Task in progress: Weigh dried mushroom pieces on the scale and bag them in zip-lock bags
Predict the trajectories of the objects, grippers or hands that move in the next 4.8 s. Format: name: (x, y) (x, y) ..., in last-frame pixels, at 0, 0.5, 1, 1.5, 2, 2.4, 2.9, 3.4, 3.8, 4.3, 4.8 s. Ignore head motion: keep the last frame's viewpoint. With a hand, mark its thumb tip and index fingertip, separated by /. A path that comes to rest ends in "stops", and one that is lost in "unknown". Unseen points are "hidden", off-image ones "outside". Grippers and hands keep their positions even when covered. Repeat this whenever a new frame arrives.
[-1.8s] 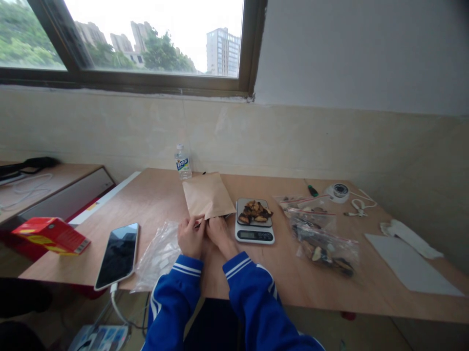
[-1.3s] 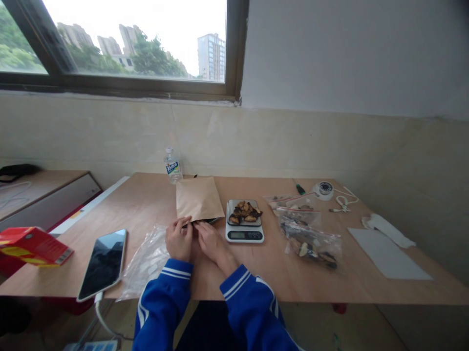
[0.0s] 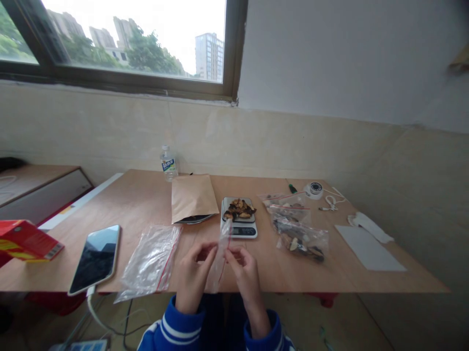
clear zip-lock bag: (221, 255) (204, 254) (209, 246) (209, 244) (214, 251) (208, 247) (208, 247) (211, 249) (211, 250) (206, 249) (201, 247)
small bunch of dried mushroom pieces: (246, 213) (246, 213) (246, 212) (248, 203) (219, 237) (207, 240) (210, 250) (214, 255) hidden hidden hidden
large handful of dried mushroom pieces: (235, 210) (235, 210) (235, 210) (235, 210) (235, 210) (235, 210) (236, 208) (239, 205) (217, 225) (205, 234) (197, 230)
left hand: (212, 246)/(211, 242) (200, 243)/(201, 243) (200, 232)/(201, 241) (201, 236)/(202, 241) (198, 239)/(201, 239) (192, 240)/(197, 240) (195, 238)/(197, 241) (197, 238)/(200, 243) (198, 237)/(200, 239) (191, 238)/(194, 239) (186, 238)/(189, 241)
right hand: (231, 248)/(229, 252) (248, 221)/(249, 208) (246, 215)/(242, 207) (247, 208)/(247, 199) (219, 234)/(217, 228) (224, 212)/(224, 204) (232, 211)/(233, 201) (235, 203)/(238, 196) (215, 226)/(212, 224) (222, 222)/(217, 221) (238, 235)/(236, 235)

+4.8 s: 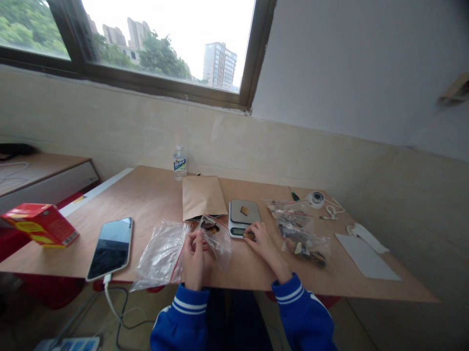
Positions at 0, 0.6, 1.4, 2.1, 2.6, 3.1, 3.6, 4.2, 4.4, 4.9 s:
clear zip-lock bag: (216, 243) (216, 243) (216, 244) (244, 243) (247, 253) (249, 262) (240, 264) (241, 261) stops
large handful of dried mushroom pieces: (210, 227) (212, 229) (212, 232) (242, 244) (246, 259) (247, 268) (239, 269) (240, 268) stops
left hand: (203, 232)/(203, 236) (203, 232)/(204, 235) (203, 233)/(203, 235) (218, 239)/(218, 234) (231, 244)/(234, 237) (224, 243)/(226, 243) (216, 242)/(217, 248) (219, 243)/(219, 242) (223, 244)/(221, 240) (219, 245)/(218, 244)
right hand: (247, 236)/(245, 235) (246, 210)/(242, 208) (237, 223)/(234, 218) (258, 237)/(252, 230) (269, 246)/(256, 235) (277, 249)/(263, 238) (268, 249)/(263, 247) (267, 248)/(262, 245) (270, 249)/(266, 244) (272, 252)/(267, 248)

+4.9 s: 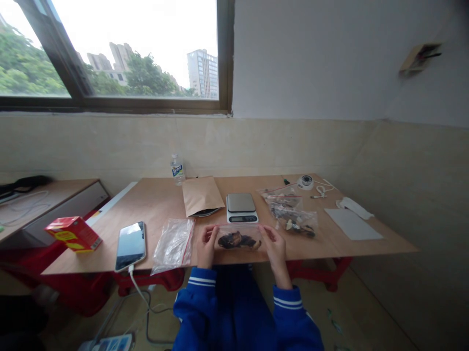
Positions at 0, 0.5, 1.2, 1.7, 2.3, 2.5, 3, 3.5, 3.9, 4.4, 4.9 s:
left hand: (217, 228)/(217, 229) (218, 229)/(217, 226) (218, 229)/(217, 229) (221, 233)/(219, 231) (221, 234)/(218, 233) (222, 234)/(218, 233) (226, 238)/(223, 236) (225, 237)/(223, 236) (228, 237)/(229, 233) (230, 238)/(229, 236) (233, 238)/(235, 236)
right hand: (260, 227)/(258, 226) (263, 227)/(260, 225) (260, 228)/(260, 226) (256, 231)/(253, 229) (257, 232)/(255, 230) (257, 232)/(256, 230) (253, 232)/(251, 230) (254, 233)/(252, 231) (255, 233)/(254, 229) (250, 235)/(250, 234) (246, 235)/(244, 229)

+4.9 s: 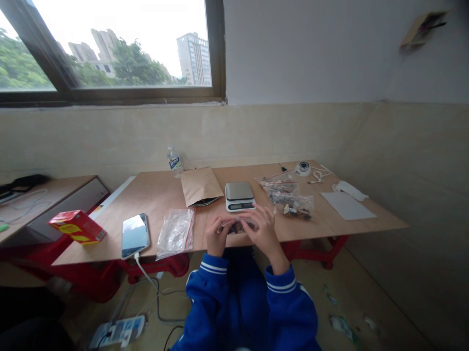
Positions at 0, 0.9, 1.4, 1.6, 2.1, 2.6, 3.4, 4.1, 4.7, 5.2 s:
clear zip-lock bag: (237, 224) (240, 229) (238, 228) (237, 227) (238, 232) (234, 233) (245, 231) (289, 205) stops
large handful of dried mushroom pieces: (237, 227) (239, 232) (238, 230) (237, 231) (238, 235) (232, 236) (241, 234) (287, 207) stops
left hand: (232, 223)/(234, 221) (232, 222)/(234, 221) (231, 221)/(232, 218) (230, 221)/(230, 216) (235, 224)/(236, 222) (227, 221)/(226, 223) (214, 214)/(223, 225) (201, 199)/(202, 193) (197, 196)/(198, 194) (200, 198)/(202, 197)
right hand: (245, 220)/(242, 214) (242, 221)/(241, 224) (242, 222)/(240, 217) (238, 224)/(238, 215) (241, 220)/(239, 225) (243, 221)/(240, 227) (258, 215)/(261, 215) (303, 198)/(301, 193) (227, 204)/(218, 200) unknown

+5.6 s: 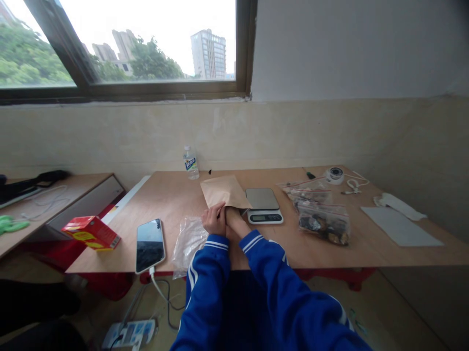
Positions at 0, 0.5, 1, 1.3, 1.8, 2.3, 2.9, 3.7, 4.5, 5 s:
handful of dark dried mushroom pieces: hidden hidden (231, 218) (236, 221) (260, 186) (262, 197) stops

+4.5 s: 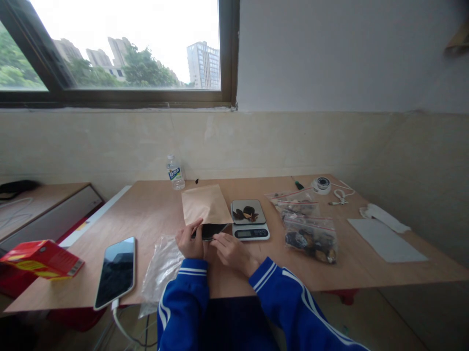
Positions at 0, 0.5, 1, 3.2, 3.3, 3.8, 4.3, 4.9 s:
right hand: (217, 248)/(209, 245) (200, 227)/(194, 226) (207, 232)/(201, 229) (198, 225)/(196, 222) (204, 228)/(200, 228) (248, 220)/(246, 214) (263, 222)/(257, 215) (210, 237)/(203, 231)

